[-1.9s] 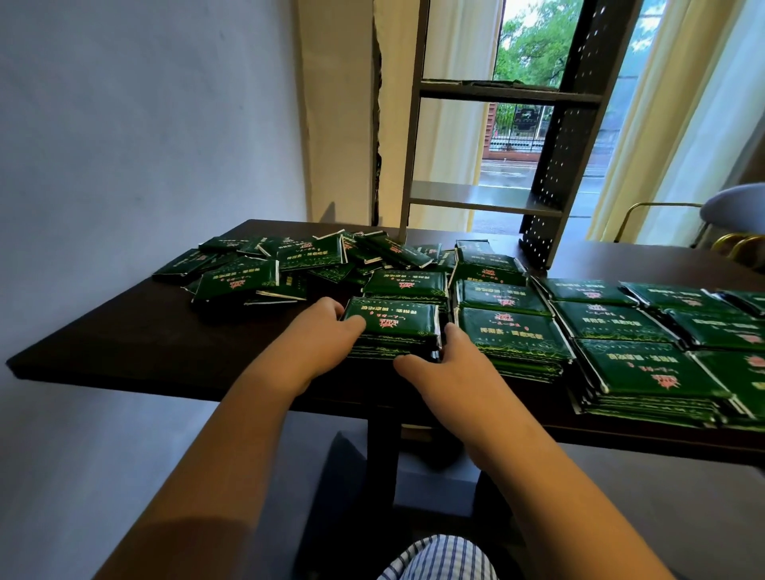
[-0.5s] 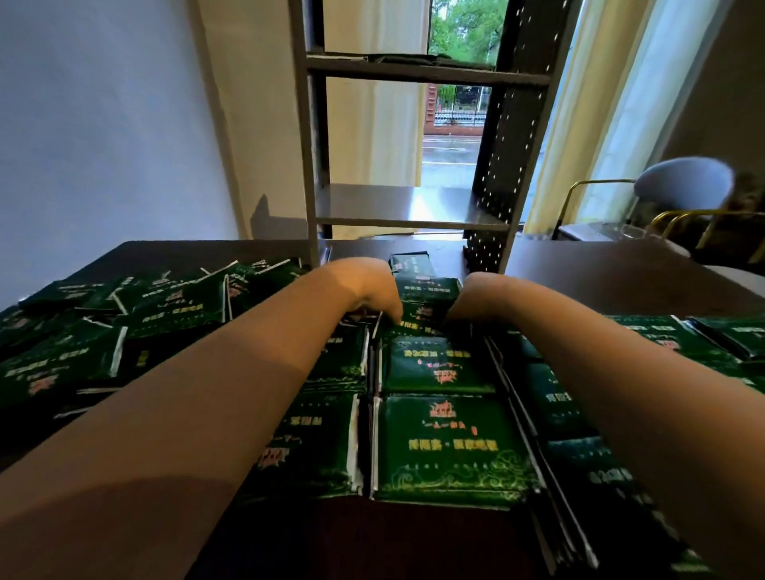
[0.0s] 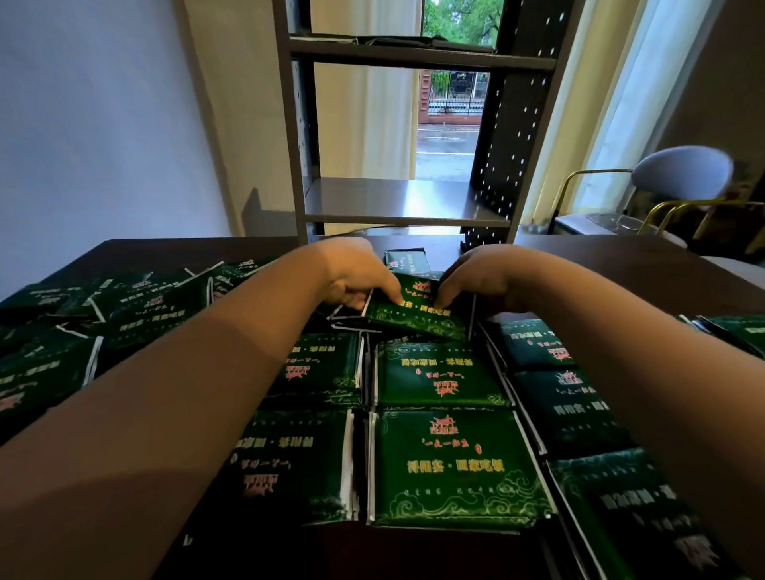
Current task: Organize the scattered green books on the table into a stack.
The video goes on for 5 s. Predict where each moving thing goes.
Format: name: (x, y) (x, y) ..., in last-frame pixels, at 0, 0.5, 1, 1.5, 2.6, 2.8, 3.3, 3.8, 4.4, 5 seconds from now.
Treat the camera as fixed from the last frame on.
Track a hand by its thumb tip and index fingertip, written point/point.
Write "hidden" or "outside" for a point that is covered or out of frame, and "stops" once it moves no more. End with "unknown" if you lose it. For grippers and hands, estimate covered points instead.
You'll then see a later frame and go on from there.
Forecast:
stack of green packets: (418, 307) (444, 284) (420, 283) (423, 293) (464, 251) (451, 251) (374, 317) (260, 555) (262, 545) (264, 541)
left hand: (399, 299)/(389, 286) (402, 257)/(391, 271) (399, 280)/(384, 279) (415, 291)/(399, 281) (460, 244)/(446, 262) (442, 267)/(421, 239) (350, 374)/(312, 278) outside/(162, 530) outside/(144, 489) outside/(158, 538)
right hand: (441, 311)/(447, 305) (470, 263)/(464, 261) (436, 278)/(449, 282) (424, 285)/(431, 295) (487, 241)/(478, 238) (471, 255)/(467, 239) (401, 364)/(421, 258) outside/(267, 561) outside/(315, 519) outside

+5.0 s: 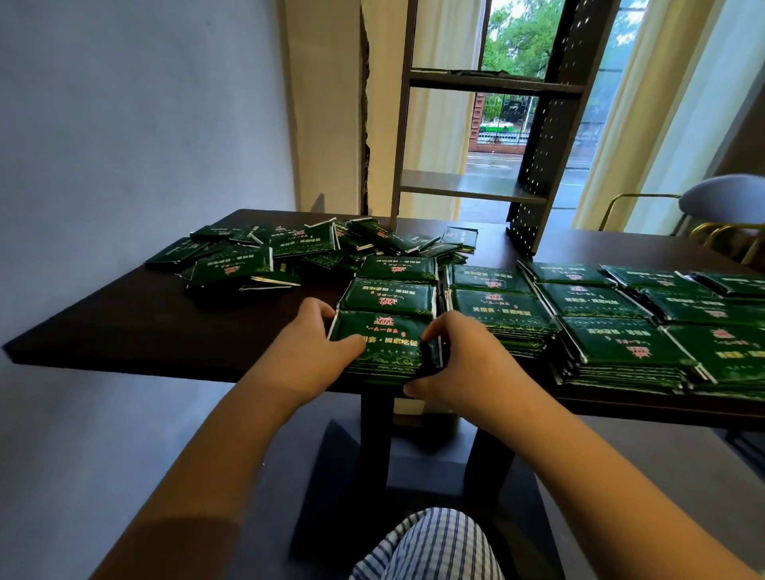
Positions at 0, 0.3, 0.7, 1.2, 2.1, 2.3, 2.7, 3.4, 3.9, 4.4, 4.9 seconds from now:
stack of green packets: (448, 245) (448, 245) (448, 245) (448, 245) (454, 244) (461, 241) (465, 234) (458, 247) (452, 238) (459, 246) (462, 241)
left hand: (363, 334)/(340, 313) (366, 325)/(341, 308) (368, 320)/(344, 301) (422, 250)/(405, 237) (459, 265)/(433, 245) (447, 254)/(430, 246) (430, 225)/(419, 229) (452, 239)/(451, 236) (447, 246)/(424, 200) (443, 263)/(456, 228) (441, 247)/(445, 220)
right hand: (400, 385)/(420, 336) (415, 367)/(417, 326) (419, 358)/(421, 326) (446, 258)/(454, 263) (463, 246)/(469, 243) (481, 245)/(482, 247) (462, 252)/(455, 253) (451, 235)/(455, 243) (464, 247)/(453, 210) (470, 265)/(467, 233) (483, 253)/(483, 227)

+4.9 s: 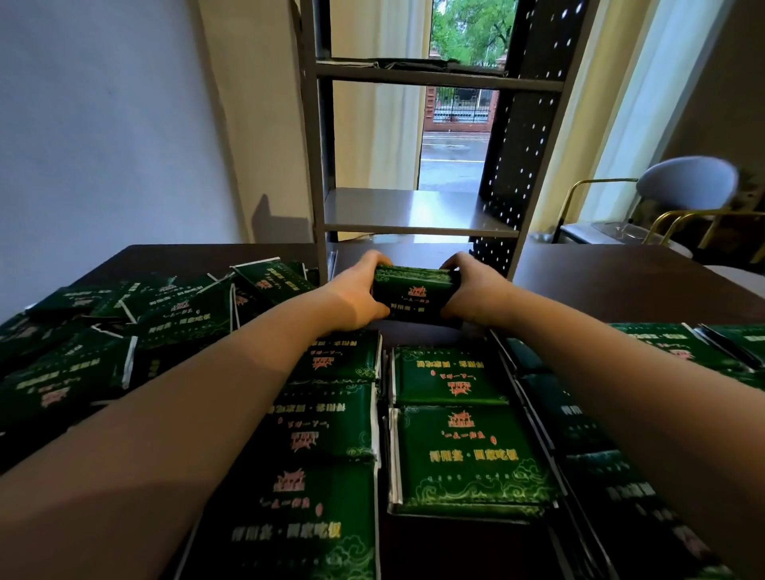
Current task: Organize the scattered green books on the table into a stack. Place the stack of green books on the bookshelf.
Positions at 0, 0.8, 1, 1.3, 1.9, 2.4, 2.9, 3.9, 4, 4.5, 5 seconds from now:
stack of green packets: (415, 294) (442, 291) (468, 357) (498, 531) outside outside outside (458, 538) stops
left hand: (386, 308)/(390, 266) (389, 307)/(391, 304) (390, 377)/(390, 365) outside/(393, 527) outside outside outside outside/(497, 566) outside/(489, 547) (469, 395)/(446, 332) (462, 244)/(439, 224)
right hand: (442, 313)/(441, 273) (503, 303)/(494, 305) (549, 375)/(540, 381) (597, 530)/(607, 509) outside outside outside outside outside (463, 411)/(462, 358) (450, 269)/(434, 227)

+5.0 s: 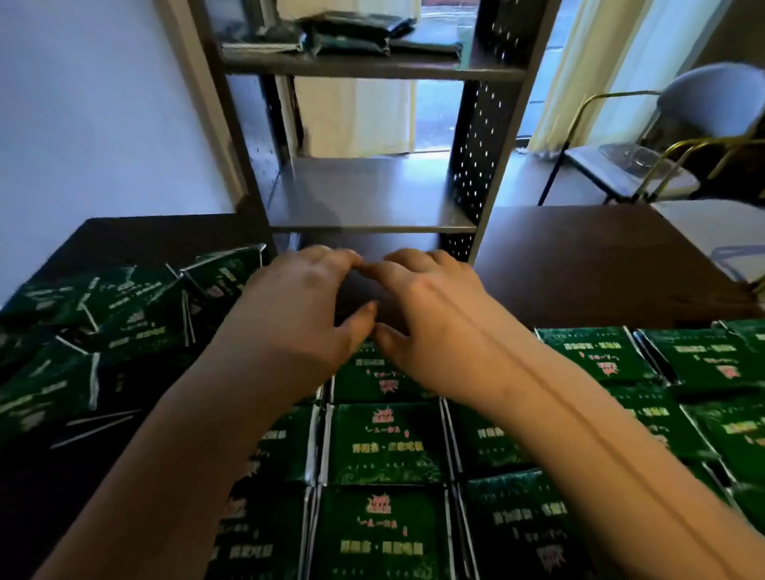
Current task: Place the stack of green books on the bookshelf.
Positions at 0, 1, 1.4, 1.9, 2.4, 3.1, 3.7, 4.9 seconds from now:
stack of green packets: hidden (75, 277) (74, 284) (160, 289) (191, 297) (201, 299) (167, 261) (127, 287)
left hand: (378, 307)/(369, 262) (2, 318)/outside outside (102, 336)/(129, 283) (138, 331)/(163, 286) (159, 325)/(170, 304) (130, 279)/(131, 262) (69, 257)/(116, 280)
right hand: (369, 324)/(362, 266) (100, 286)/(149, 242) (111, 265)/(166, 244) (199, 281)/(242, 262) (223, 286)/(272, 271) (211, 326)/(248, 293) (130, 296)/(195, 279) (101, 289)/(126, 290)

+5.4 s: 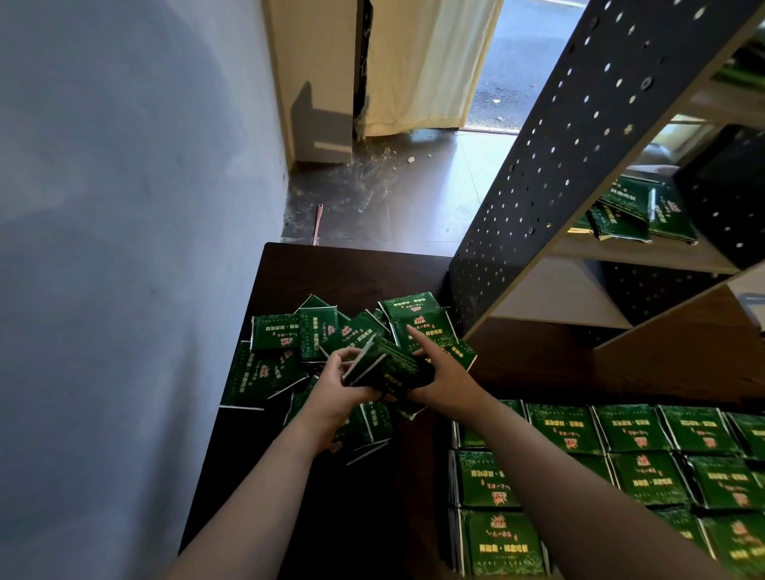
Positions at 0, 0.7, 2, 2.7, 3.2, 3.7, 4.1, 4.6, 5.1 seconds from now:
stack of green packets: (386, 367) (350, 399) (392, 477) (395, 468) (382, 467) stops
stack of green packets: (353, 425) (353, 425) (353, 425) (353, 425) (329, 412) (301, 403) (312, 396) (304, 405) (301, 407)
left hand: (383, 393)/(368, 357) (343, 421)/(325, 381) (378, 481)/(368, 480) (379, 466)/(357, 485) (329, 432)/(280, 396) (295, 400)/(279, 412) (317, 396)/(303, 398) (305, 421)/(275, 402) (302, 423)/(283, 399)
right hand: (404, 394)/(403, 330) (375, 415)/(370, 384) (414, 468)/(422, 466) (421, 424)/(427, 431) (371, 412)/(382, 400) (351, 397)/(360, 395) (344, 385)/(346, 388) (333, 402)/(342, 394) (343, 402)/(351, 386)

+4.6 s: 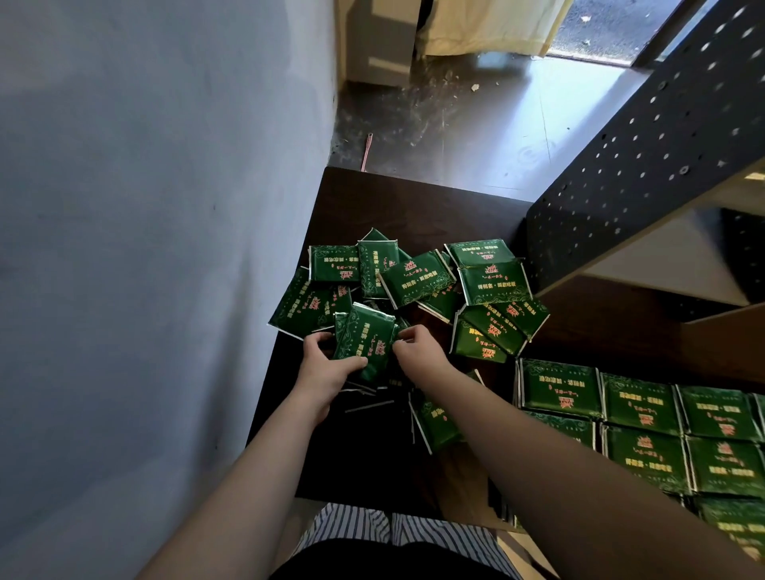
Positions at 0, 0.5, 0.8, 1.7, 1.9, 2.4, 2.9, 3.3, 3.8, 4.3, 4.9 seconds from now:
stack of green packets: (368, 343) (366, 345) (351, 332) (359, 370) (366, 366) (362, 371) (355, 377) (354, 386) (371, 387) (460, 482) (443, 459)
left hand: (366, 359)/(334, 336) (365, 362)/(343, 335) (347, 347)/(323, 320) (368, 391)/(356, 355) (369, 386)/(353, 344) (336, 398)/(335, 339) (345, 408)/(327, 344) (337, 414)/(333, 365) (350, 419)/(340, 370) (431, 495)/(438, 483) (422, 467)/(431, 458)
right hand: (394, 344)/(402, 337) (405, 346)/(411, 329) (387, 337)/(392, 332) (355, 394)/(367, 331) (362, 392)/(372, 332) (365, 409)/(377, 334) (375, 396)/(374, 341) (387, 398)/(375, 361) (401, 409)/(402, 366) (498, 487)/(490, 475) (471, 462)/(474, 459)

